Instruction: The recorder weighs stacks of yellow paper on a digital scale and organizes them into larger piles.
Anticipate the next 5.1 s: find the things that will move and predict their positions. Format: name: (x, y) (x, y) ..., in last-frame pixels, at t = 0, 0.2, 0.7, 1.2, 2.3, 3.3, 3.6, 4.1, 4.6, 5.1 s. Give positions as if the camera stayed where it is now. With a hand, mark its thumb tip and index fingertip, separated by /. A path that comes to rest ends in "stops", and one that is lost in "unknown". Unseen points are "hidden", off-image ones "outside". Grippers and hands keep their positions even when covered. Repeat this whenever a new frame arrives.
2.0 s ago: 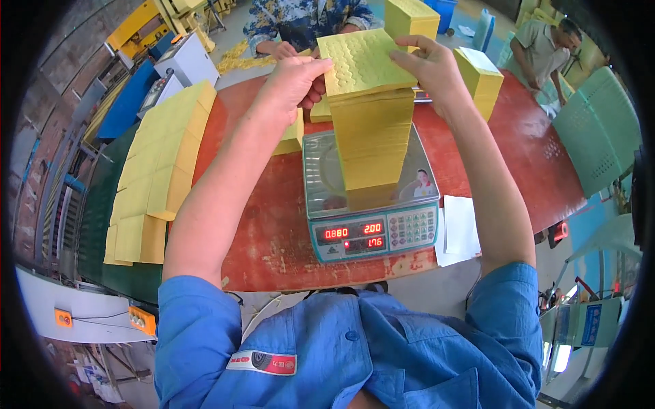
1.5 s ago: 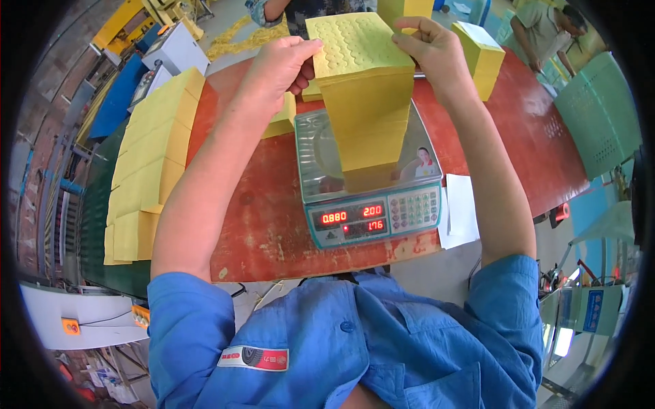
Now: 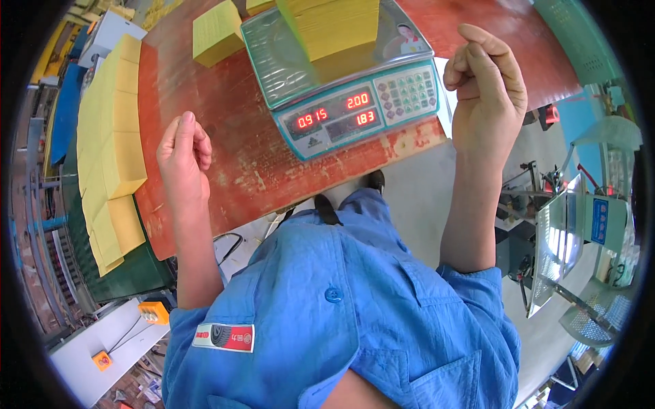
tall yellow paper stack: (333, 22) (333, 22) (333, 22) (333, 22) (333, 22) (333, 22) (333, 22) (333, 22) outside outside
thin sheaf of yellow paper: hidden hidden outside outside (207, 81) (213, 16) (213, 16) (213, 16) hidden hidden
left hand: (186, 114)/(195, 138) (185, 111)/(193, 135) outside outside (201, 111)/(205, 99) (190, 134)/(194, 128) (183, 133)/(192, 125) (205, 52)/(223, 38) outside outside
right hand: (477, 47)/(465, 31) (479, 44)/(468, 27) (445, 23)/(435, 13) (442, 25)/(432, 16) (272, 123)/(265, 91) (274, 169)/(265, 149) (277, 203)/(268, 185) (368, 124)/(352, 115) outside outside

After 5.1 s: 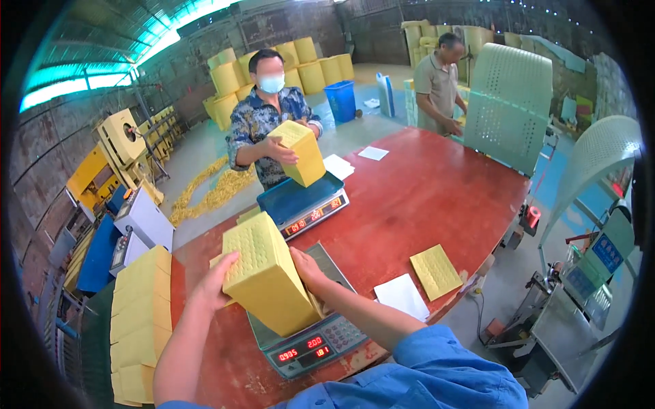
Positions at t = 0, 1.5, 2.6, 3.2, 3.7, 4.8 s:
tall yellow paper stack: (268, 274) (420, 221) (492, 166) (479, 131) (477, 134) (468, 138)
left hand: (236, 252)/(248, 253) (387, 211)/(395, 211) (479, 184)/(493, 163) (473, 137)/(481, 117) (503, 220)/(509, 197) outside
right hand: (293, 247)/(284, 252) (450, 241)/(436, 247) (477, 224)/(484, 226) (478, 165)/(482, 166) (482, 169)/(484, 169) outside

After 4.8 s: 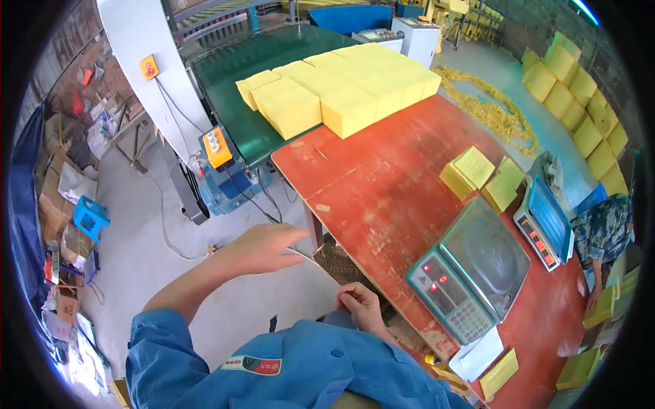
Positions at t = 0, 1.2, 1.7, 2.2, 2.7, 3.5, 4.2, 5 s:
yellow paper block: (348, 110) (356, 133) (351, 221) (406, 235) (523, 250) (509, 262) stops
yellow paper block: (381, 96) (381, 96) (381, 96) (381, 96) (381, 96) (381, 96) (381, 96) (381, 111)
left hand: (302, 261)/(309, 237) (370, 133)/(372, 120) (360, 230)/(387, 213) (388, 214)/(397, 210) (502, 249)/(505, 258) (489, 260)/(497, 251) (405, 122)/(404, 118) (393, 113)/(389, 103)
right hand: (344, 295)/(341, 293) (344, 211)/(344, 206) (323, 257)/(332, 244) (392, 275)/(399, 262) (536, 261)/(542, 249) (513, 230)/(517, 225) (386, 183)/(388, 171) (384, 99)/(387, 101)

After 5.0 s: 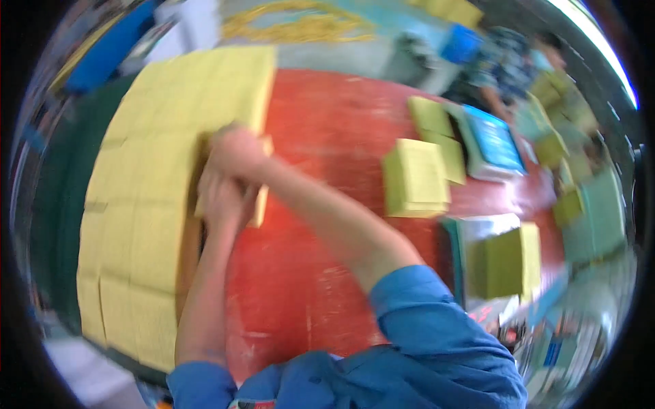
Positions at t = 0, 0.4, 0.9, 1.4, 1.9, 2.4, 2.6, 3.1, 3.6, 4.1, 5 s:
yellow paper block: (510, 263) (510, 263) (510, 263) (510, 263) (510, 263) (510, 263) (510, 263) (510, 263) (510, 263) (492, 276) (495, 249)
yellow paper block: (235, 184) (370, 311) (338, 343) (337, 362) (352, 378) (549, 285) (553, 248) (541, 248) (541, 247) (526, 236) (529, 229)
left hand: (259, 182)/(237, 167) (368, 334)/(384, 294) (311, 370)/(290, 355) (343, 388)/(329, 371) (334, 396)/(341, 378) (537, 319)/(535, 291) (566, 252)/(545, 233) (555, 250)/(532, 235) (551, 248)/(528, 231) (514, 251)/(504, 231) (476, 345)/(475, 322)
right hand: (222, 158)/(226, 155) (359, 258)/(363, 252) (364, 346)/(366, 333) (359, 365)/(361, 346) (396, 374)/(382, 367) (551, 284)/(539, 268) (552, 247)/(542, 241) (540, 244)/(531, 238) (538, 245)/(529, 235) (530, 239)/(514, 223) (516, 322)/(510, 310)

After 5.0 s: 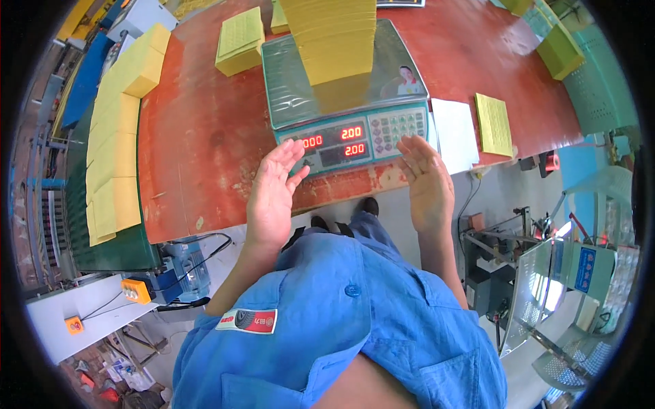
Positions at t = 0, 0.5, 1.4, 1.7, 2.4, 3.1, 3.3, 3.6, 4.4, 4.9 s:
thin bundle of yellow paper: (239, 34) (239, 34) (239, 34) (241, 33) (246, 38) (246, 36) (237, 36) (229, 124) (245, 189) (247, 179)
left hand: (258, 162)/(290, 140) (274, 165)/(308, 157) (225, 124)/(239, 118) (230, 55)/(228, 52) (236, 62)/(235, 60) (241, 60)/(237, 57) (228, 59)/(227, 57) (220, 152)/(215, 155) (225, 192)/(227, 180) (225, 184)/(224, 170)
right hand: (433, 159)/(415, 137) (435, 162)/(418, 146) (312, 148)/(294, 152) (264, 156)/(252, 158) (264, 157)/(254, 156) (267, 164)/(258, 162) (264, 167)/(255, 165) (258, 149)/(248, 150) (273, 185)/(258, 167) (277, 181)/(272, 161)

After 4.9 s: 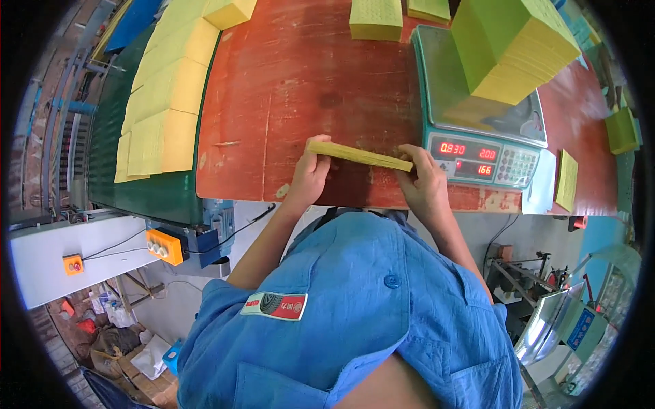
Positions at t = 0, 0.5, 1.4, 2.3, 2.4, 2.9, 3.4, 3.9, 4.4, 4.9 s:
thin bundle of yellow paper: (360, 156) (354, 149) (468, 29) outside stops
left hand: (327, 153)/(330, 138) (323, 146)/(328, 132) (413, 72)/(420, 71) outside outside outside outside (461, 97)/(458, 126) (356, 191)/(357, 209) (362, 184)/(363, 198)
right hand: (401, 171)/(404, 149) (393, 168)/(397, 145) (509, 48)/(503, 59) (543, 5)/outside (544, 5)/outside (544, 12)/(541, 4) (545, 12)/(540, 3) (565, 142)/(561, 130) (499, 233)/(497, 224) (490, 234)/(486, 227)

